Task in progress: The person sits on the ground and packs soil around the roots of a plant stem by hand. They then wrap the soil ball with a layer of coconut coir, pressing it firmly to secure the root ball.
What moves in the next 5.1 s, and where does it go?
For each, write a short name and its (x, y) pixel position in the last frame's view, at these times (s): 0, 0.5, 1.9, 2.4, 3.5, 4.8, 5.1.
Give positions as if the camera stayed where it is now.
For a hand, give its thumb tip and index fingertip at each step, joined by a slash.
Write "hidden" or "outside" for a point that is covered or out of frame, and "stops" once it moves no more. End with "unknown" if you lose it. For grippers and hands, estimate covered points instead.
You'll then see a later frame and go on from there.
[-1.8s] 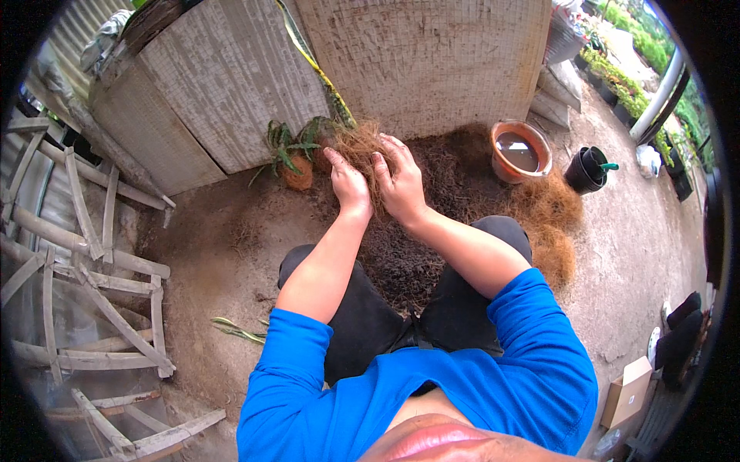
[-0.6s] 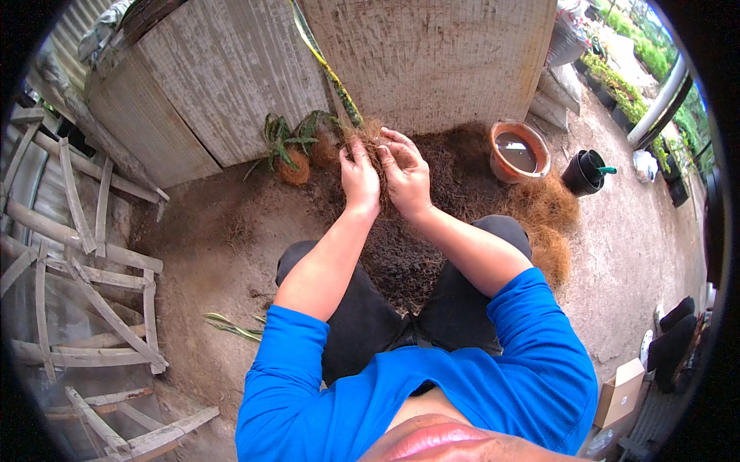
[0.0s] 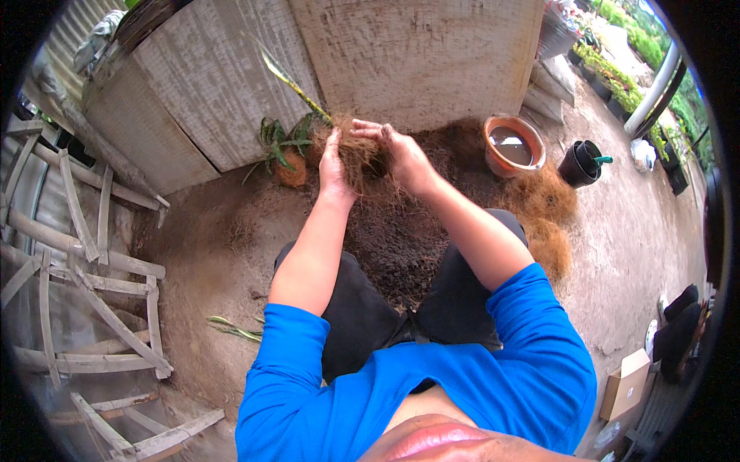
snake plant with coir-wrapped root ball: (358, 152) (338, 149) (344, 147) (349, 149) (371, 136) (390, 145) (378, 144)
left hand: (332, 130)/(353, 127) (311, 129)/(334, 118) (316, 136)/(337, 124) (324, 137)/(350, 125) (322, 123)/(346, 120) (382, 126)/(377, 117) (362, 128)/(356, 119)
right hand: (387, 127)/(357, 132) (441, 103)/(431, 98) (368, 145)/(370, 131) (366, 139)/(366, 135) (396, 124)/(389, 120) (412, 121)/(399, 119) (413, 107)/(396, 103)

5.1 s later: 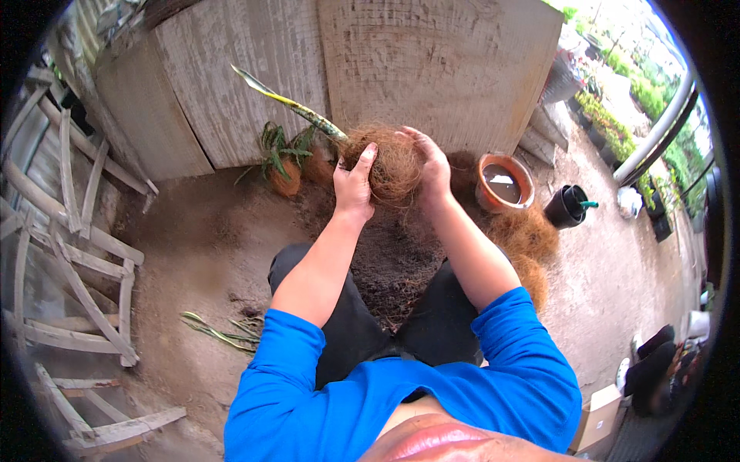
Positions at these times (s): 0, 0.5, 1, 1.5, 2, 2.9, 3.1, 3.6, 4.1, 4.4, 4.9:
snake plant with coir-wrapped root ball: (386, 165) (382, 161) (392, 171) (383, 177) (384, 179) (357, 158) (357, 157) (357, 158) (300, 162) (310, 158) (332, 158)
left hand: (375, 147)/(369, 138) (377, 144)/(367, 137) (379, 144)/(375, 137) (359, 137)/(377, 140) (362, 146)/(371, 148) (332, 144)/(357, 134) (328, 145)/(353, 135) (325, 146)/(350, 135) (265, 153)/(287, 137) (276, 151)/(299, 135) (293, 147)/(314, 139)
right hand: (424, 135)/(409, 129) (357, 113)/(365, 104) (393, 138)/(388, 133) (396, 156)/(392, 144) (397, 140)/(384, 143) (406, 216)/(403, 223) (380, 243)/(373, 245) (419, 195)/(403, 190) (422, 222)/(418, 204) (382, 203)/(382, 198) (373, 180)/(349, 161)

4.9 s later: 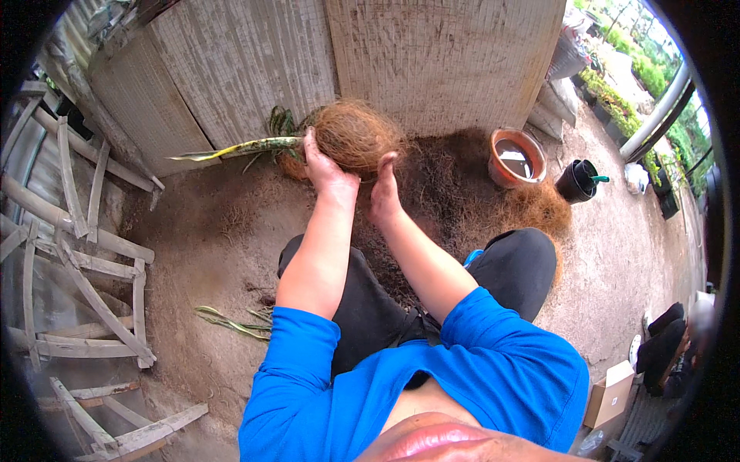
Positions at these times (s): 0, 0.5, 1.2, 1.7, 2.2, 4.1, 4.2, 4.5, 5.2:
snake plant with coir-wrapped root ball: (350, 136) (372, 142) (386, 154) (404, 160) (399, 170) (398, 170) (377, 168) (344, 178) (325, 160)
left hand: (310, 127)/(329, 118) (343, 130)/(339, 127) (388, 140)/(380, 137) (398, 157)/(392, 134) (355, 106)/(362, 120) (412, 178)/(412, 160) (386, 171)/(387, 162) (350, 175)/(336, 166) (330, 162)/(317, 161)
right hand: (395, 156)/(366, 139) (423, 120)/(394, 107) (401, 132)/(395, 129) (422, 139)/(394, 135) (413, 141)/(402, 142) (415, 130)/(402, 131) (395, 125)/(374, 131) (391, 172)/(390, 158) (454, 192)/(452, 192)

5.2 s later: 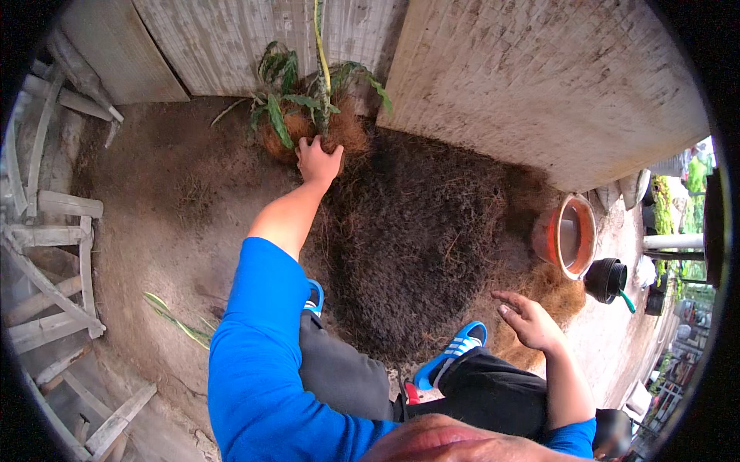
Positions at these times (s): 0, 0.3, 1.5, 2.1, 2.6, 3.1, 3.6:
left hand: (340, 145)/(320, 135) (338, 144)/(318, 134) (344, 185)/(322, 165) (364, 221)/(368, 188) (400, 237)/(411, 211) (353, 222)/(351, 198) (188, 349)/(180, 342)
right hand: (503, 309)/(498, 295) (504, 307)/(497, 298) (503, 307)/(498, 295) (571, 223)/(571, 223) (556, 234)/(556, 229) (568, 226)/(568, 224) unknown

